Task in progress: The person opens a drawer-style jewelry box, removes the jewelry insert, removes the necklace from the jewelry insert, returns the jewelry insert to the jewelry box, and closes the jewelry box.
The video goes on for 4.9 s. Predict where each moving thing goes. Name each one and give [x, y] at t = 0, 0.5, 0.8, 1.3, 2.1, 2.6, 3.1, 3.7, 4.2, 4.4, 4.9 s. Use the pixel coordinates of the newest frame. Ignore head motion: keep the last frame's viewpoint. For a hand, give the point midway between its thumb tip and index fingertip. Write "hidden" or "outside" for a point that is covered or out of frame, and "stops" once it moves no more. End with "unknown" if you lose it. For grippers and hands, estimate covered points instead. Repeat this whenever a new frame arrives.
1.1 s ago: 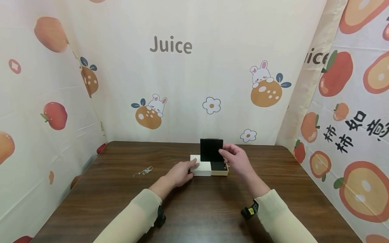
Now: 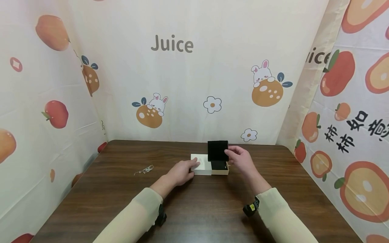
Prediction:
black square jewelry insert: [218, 151] [219, 153] [221, 156] [222, 160] [219, 162] stops
right hand: [226, 150] [228, 153] [229, 156] [231, 161] [226, 163] [226, 165] [228, 163] [230, 168] stops

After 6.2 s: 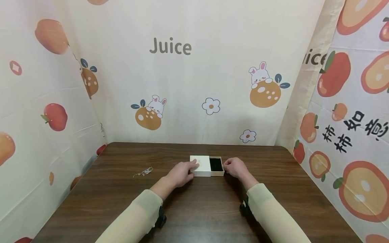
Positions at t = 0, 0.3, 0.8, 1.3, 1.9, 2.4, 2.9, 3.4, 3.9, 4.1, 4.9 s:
right hand: [225, 169] [225, 169] [224, 169] [221, 169] [220, 169] [219, 169] [212, 169] [212, 169] [212, 169] [212, 169] [223, 164]

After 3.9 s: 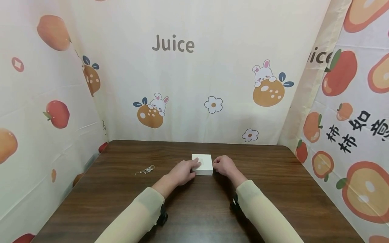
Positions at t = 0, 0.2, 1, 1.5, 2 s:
white drawer-style jewelry box: [202, 165] [202, 165] [203, 164] [202, 163] [198, 158]
right hand: [214, 168] [214, 168] [225, 163] [230, 162] [230, 163]

